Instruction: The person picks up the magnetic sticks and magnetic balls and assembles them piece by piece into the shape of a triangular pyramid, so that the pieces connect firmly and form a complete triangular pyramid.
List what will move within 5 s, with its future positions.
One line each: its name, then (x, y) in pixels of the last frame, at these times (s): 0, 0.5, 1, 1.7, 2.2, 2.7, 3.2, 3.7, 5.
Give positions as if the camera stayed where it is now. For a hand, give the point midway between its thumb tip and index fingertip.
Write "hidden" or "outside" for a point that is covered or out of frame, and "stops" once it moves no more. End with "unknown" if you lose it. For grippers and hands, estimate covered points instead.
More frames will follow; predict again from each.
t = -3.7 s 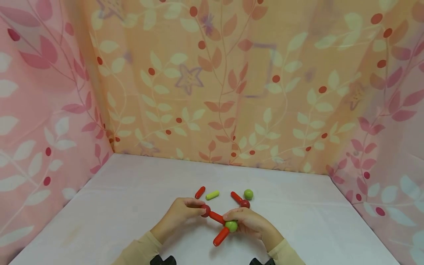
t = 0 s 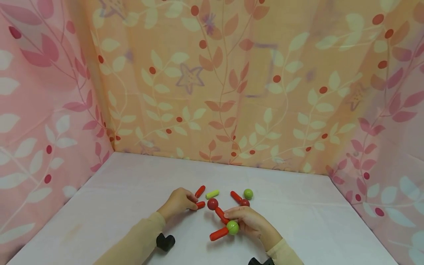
red magnetic stick: (199, 205) (198, 205) (198, 203) (201, 209) (204, 212) (204, 212) (205, 212) (206, 213) (209, 213)
left hand: (197, 207) (196, 208) (196, 207) (199, 213) (202, 214) (203, 214) (204, 214) (205, 216) (207, 217)

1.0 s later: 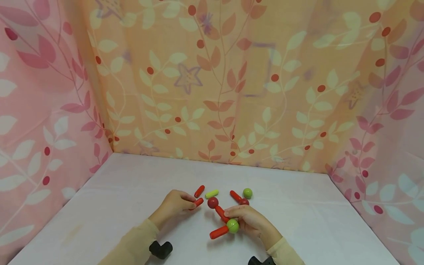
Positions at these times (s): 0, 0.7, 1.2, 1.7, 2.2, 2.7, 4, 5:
red magnetic stick: (197, 203) (200, 209) (203, 211) (204, 212) (204, 212) stops
left hand: (195, 207) (198, 212) (201, 214) (203, 214) stops

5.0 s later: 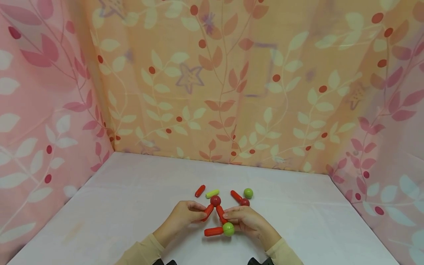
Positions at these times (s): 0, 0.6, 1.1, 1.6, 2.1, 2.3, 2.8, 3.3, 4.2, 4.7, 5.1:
green magnetic ball: (248, 193) (248, 193) (248, 193) (248, 193) (248, 193) (248, 193) (248, 193) (248, 193) (242, 191) (223, 197) (215, 202)
left hand: (206, 215) (206, 216) (206, 217) (208, 217) (207, 214) (204, 211) (203, 202) (203, 204) (203, 205) (208, 203) (210, 202)
right hand: (220, 216) (221, 218) (221, 219) (221, 219) (235, 203) (243, 195) (256, 191) (252, 192) (245, 191) (225, 197) (215, 202)

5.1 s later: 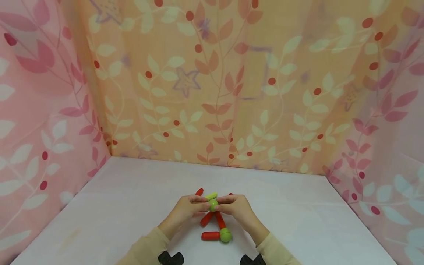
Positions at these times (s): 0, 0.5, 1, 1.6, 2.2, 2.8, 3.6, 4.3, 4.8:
green magnetic ball: (213, 205) (208, 210) (201, 214) (197, 220) (198, 227) (199, 227) (200, 225) (199, 221) (199, 219)
left hand: (208, 205) (207, 208) (199, 214) (195, 221) (196, 227) (197, 227) (197, 225) (197, 220) (198, 219)
right hand: (214, 205) (210, 208) (223, 211) (222, 220) (221, 222) (223, 217) (222, 224) (225, 212) (221, 206)

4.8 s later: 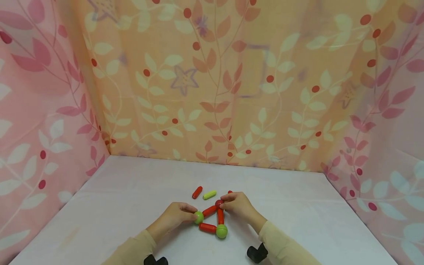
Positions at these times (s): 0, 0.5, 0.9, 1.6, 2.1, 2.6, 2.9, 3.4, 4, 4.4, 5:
magnetic stick and ball assembly: (219, 217) (215, 224) (211, 234) (209, 236) (208, 237) (208, 236) (209, 235) (211, 233) (211, 230) stops
red magnetic stick: (209, 211) (210, 214) (212, 221) (212, 223) (212, 224) (214, 224) (215, 222) (217, 220) stops
green magnetic ball: (198, 217) (196, 214) (199, 215) (202, 215) (202, 215) (204, 213) (206, 211) (209, 208) (211, 206) stops
left hand: (196, 217) (194, 212) (196, 213) (188, 218) (193, 230) (196, 228) (197, 225) (201, 222) (203, 219) (204, 218) (194, 203)
right hand: (219, 204) (221, 214) (225, 226) (218, 223) (208, 218) (209, 219) (211, 217) (212, 214) (215, 213) (216, 213) (229, 198)

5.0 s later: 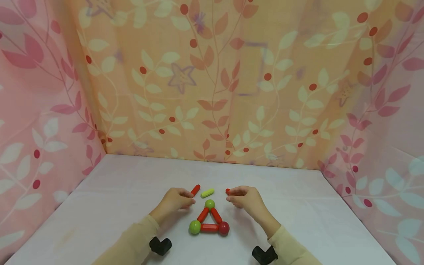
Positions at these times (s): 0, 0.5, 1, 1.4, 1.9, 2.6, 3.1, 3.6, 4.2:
dark red magnetic ball: (241, 201) (241, 201) (241, 201) (241, 201) (241, 201) (242, 205) (236, 222) stops
left hand: (192, 201) (188, 189) (189, 191) (190, 192) (192, 194) (193, 194) (193, 197) stops
right hand: (227, 197) (237, 190) (237, 187) (237, 188) (234, 194) (234, 199) (234, 198) stops

